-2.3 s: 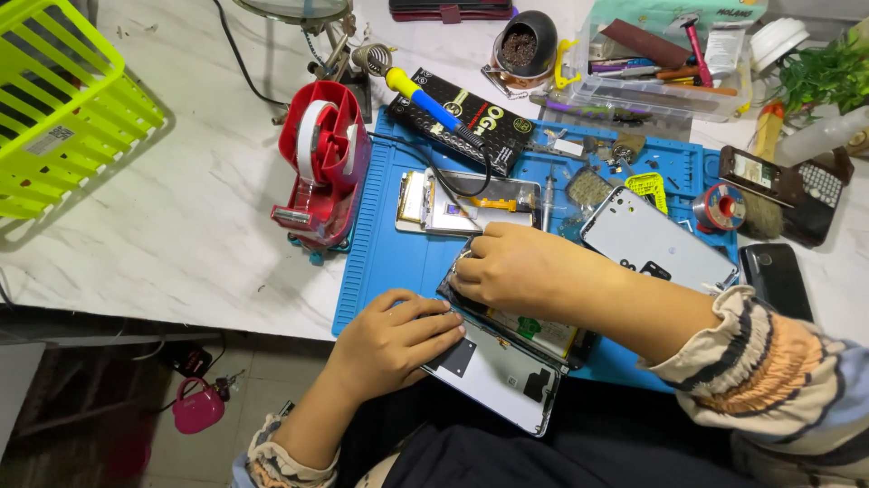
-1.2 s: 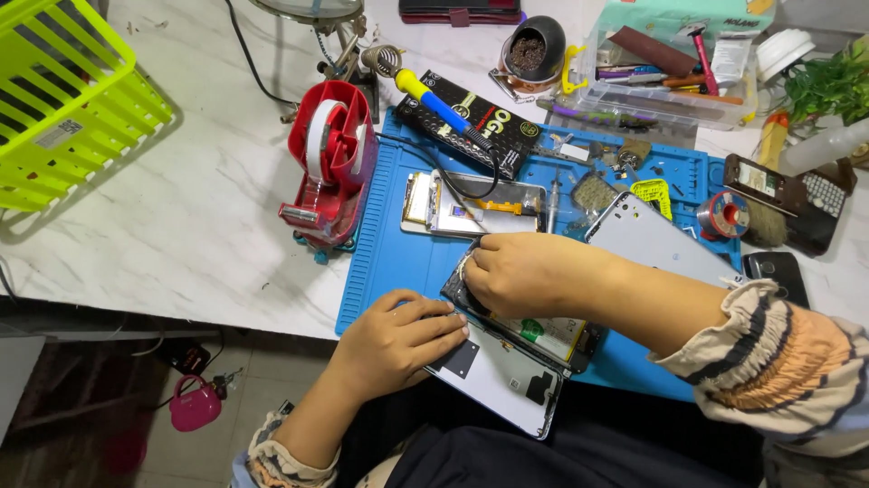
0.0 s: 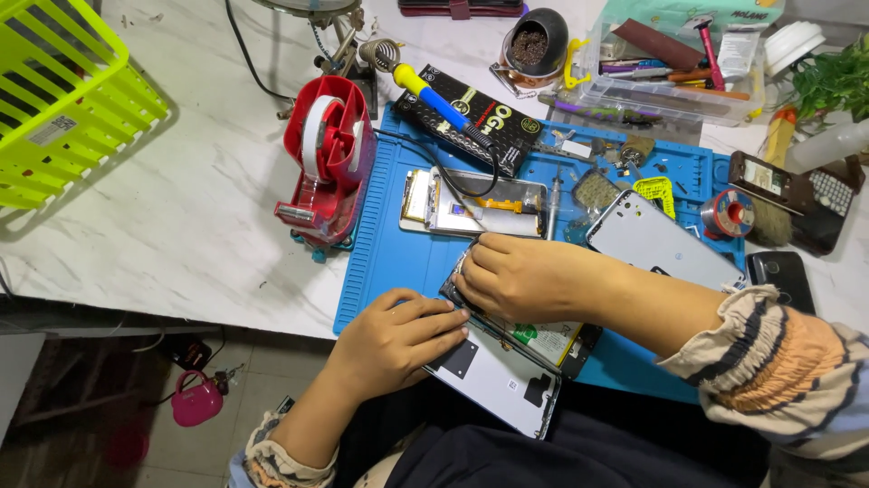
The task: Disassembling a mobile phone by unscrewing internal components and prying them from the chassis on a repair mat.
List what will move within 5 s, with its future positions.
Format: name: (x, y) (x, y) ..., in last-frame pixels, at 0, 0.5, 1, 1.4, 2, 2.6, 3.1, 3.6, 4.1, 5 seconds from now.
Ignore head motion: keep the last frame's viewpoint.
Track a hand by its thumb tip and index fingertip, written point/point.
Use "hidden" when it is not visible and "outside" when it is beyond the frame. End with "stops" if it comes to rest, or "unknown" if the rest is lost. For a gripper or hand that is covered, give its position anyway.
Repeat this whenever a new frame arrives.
black precision screwdriver: hidden hidden (598, 274) (620, 273) (499, 267) (493, 274) (485, 280) (486, 280) (475, 266) (482, 268)
left hand: (455, 348)/(464, 335) (450, 339)/(463, 334) (454, 330)/(467, 325) (457, 327)/(468, 322) (448, 333)/(462, 329) (449, 335)/(466, 330) (449, 334)/(466, 330) (449, 334)/(466, 329) (448, 332)/(462, 332) (452, 344)/(465, 334)
right hand: (474, 291)/(465, 277) (535, 240)/(518, 236) (616, 302)/(615, 275) (598, 277)/(607, 263) (485, 289)/(512, 255) (477, 289)/(503, 269) (482, 291)/(487, 263) (485, 282)/(484, 259) (469, 287)/(482, 249) (476, 277)/(480, 235)

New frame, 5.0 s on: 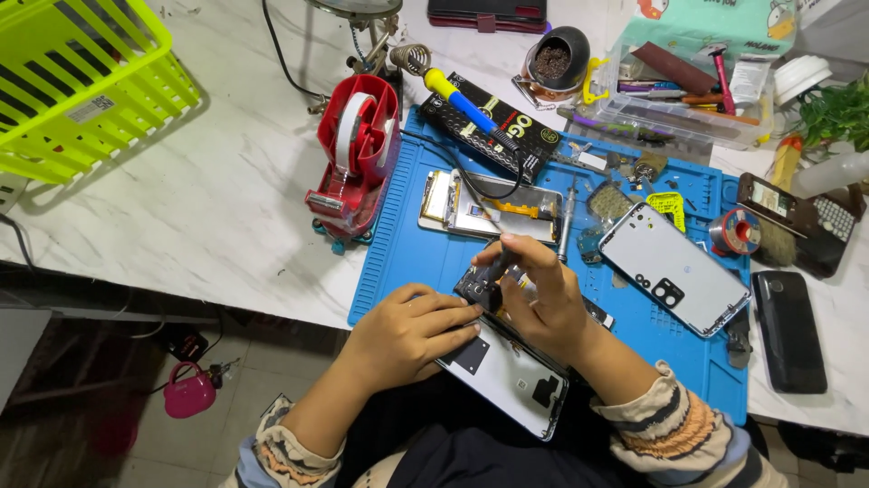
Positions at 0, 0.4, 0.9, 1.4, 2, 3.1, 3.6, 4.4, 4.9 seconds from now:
black precision screwdriver: (498, 266) (498, 260) (497, 259) (500, 258) (497, 291) (562, 307) (550, 303) stops
right hand: (490, 274)/(499, 234) (490, 276)/(506, 228) (493, 277)/(504, 226) (490, 276)/(500, 228) (488, 303)/(509, 254) (578, 323)/(582, 309) (563, 323)/(553, 302) (561, 317)/(554, 295) (560, 314)/(555, 289)

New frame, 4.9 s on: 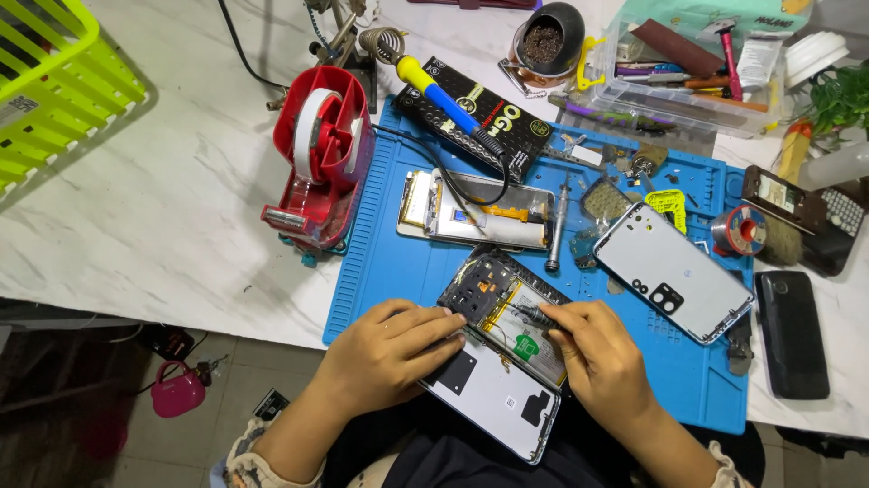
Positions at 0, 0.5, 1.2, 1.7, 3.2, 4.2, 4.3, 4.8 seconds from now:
black precision screwdriver: (540, 316) (508, 276) (591, 295) (597, 304) stops
silver precision screwdriver: (558, 225) (558, 225) (558, 225) (558, 225) (549, 296) (595, 282) stops
black plastic motherboard cover: (478, 286) (463, 279) (450, 263) stops
left hand: (443, 352)/(459, 342) (441, 353)/(458, 337) (436, 352)/(452, 320) stops
right hand: (553, 329)/(547, 302) (521, 287)/(511, 262) (602, 314)/(601, 295) (616, 285)/(605, 272) (549, 303)/(565, 296) (510, 314)/(494, 316) (509, 311)/(494, 315) (502, 309)/(490, 313)

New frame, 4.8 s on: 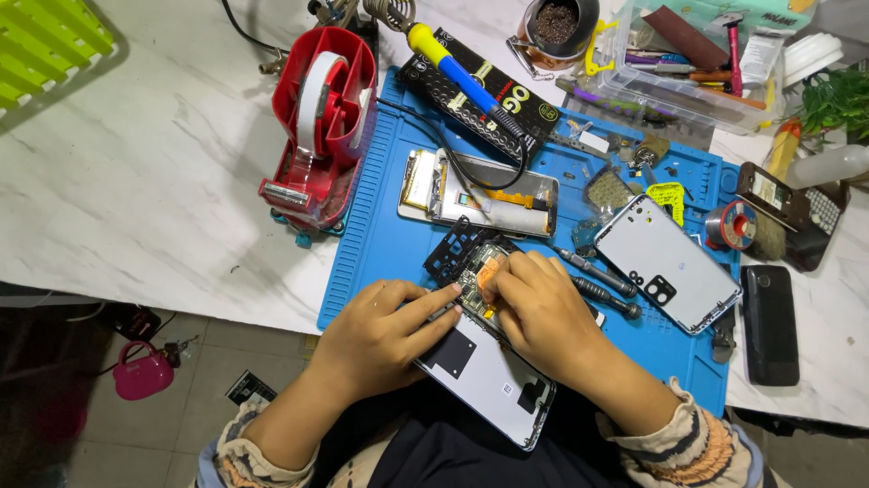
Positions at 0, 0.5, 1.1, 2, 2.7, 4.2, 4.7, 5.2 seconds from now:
blue phone back cover: (482, 375) (484, 377) (483, 376) (484, 376) (474, 386) (409, 324) (411, 324) (438, 331)
left hand: (442, 344)/(454, 313) (443, 342)/(455, 312) (435, 334)/(451, 311) (441, 341)/(453, 312) (421, 330)/(444, 326) (389, 358)/(383, 333) (387, 338)/(389, 327) (448, 328)/(457, 315)
right hand: (505, 299)/(493, 302) (499, 293)/(488, 305) (505, 293)/(488, 306) (513, 294)/(508, 303) (552, 376)/(564, 339) (454, 377)/(455, 379) (595, 324)/(609, 318) (675, 288)/(709, 238)

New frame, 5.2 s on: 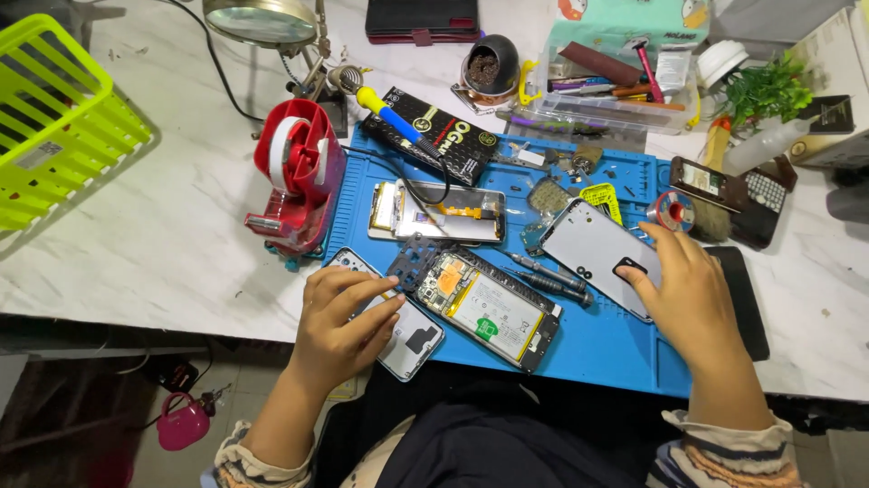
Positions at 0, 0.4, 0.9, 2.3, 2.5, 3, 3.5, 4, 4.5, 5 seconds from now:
blue phone back cover: (383, 314) (378, 312) (369, 310) (363, 321) (356, 327) (387, 300) (392, 294) (342, 334) (338, 324) (412, 286)
light grey phone housing: (608, 259) (607, 266) (633, 247) (595, 273) stops
left hand: (394, 313)/(401, 302) (408, 306)/(414, 295) (453, 289)/(457, 277) (359, 344)/(363, 359) (361, 344)/(362, 360) (351, 319)/(365, 307) (337, 307)/(338, 287) (327, 353)/(288, 298) (347, 354)/(317, 285) (359, 323)/(331, 277)
right hand: (619, 273)/(643, 225) (637, 251)/(635, 251) (672, 239)/(666, 242) (584, 283)/(590, 263) (432, 386)/(435, 345) (416, 341)/(423, 344) (428, 338)/(436, 329) (399, 365)/(401, 367) (395, 355)/(394, 353) (461, 328)/(468, 296)

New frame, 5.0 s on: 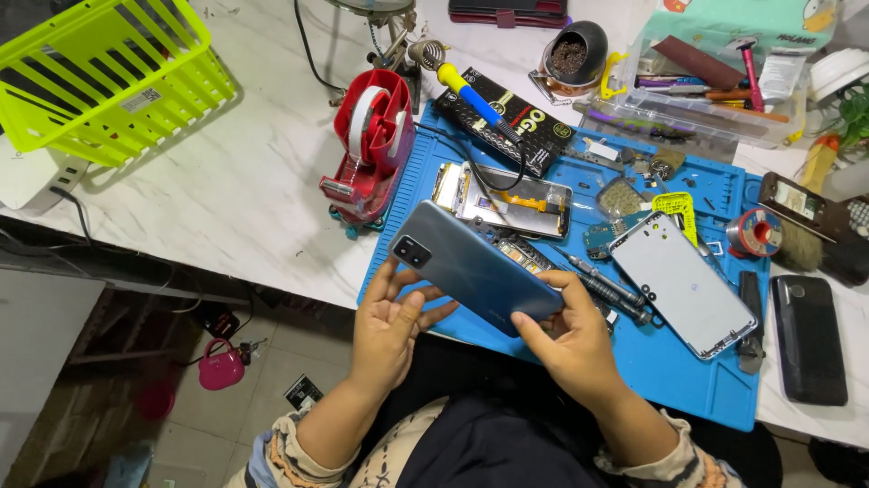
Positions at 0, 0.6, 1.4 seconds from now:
blue phone back cover: (474, 268) (506, 270) (453, 288)
left hand: (416, 297)/(392, 249) (442, 302)/(436, 259) (411, 292)/(403, 262)
right hand: (515, 318)/(526, 287) (553, 318)/(566, 272) (713, 303)/(726, 288)

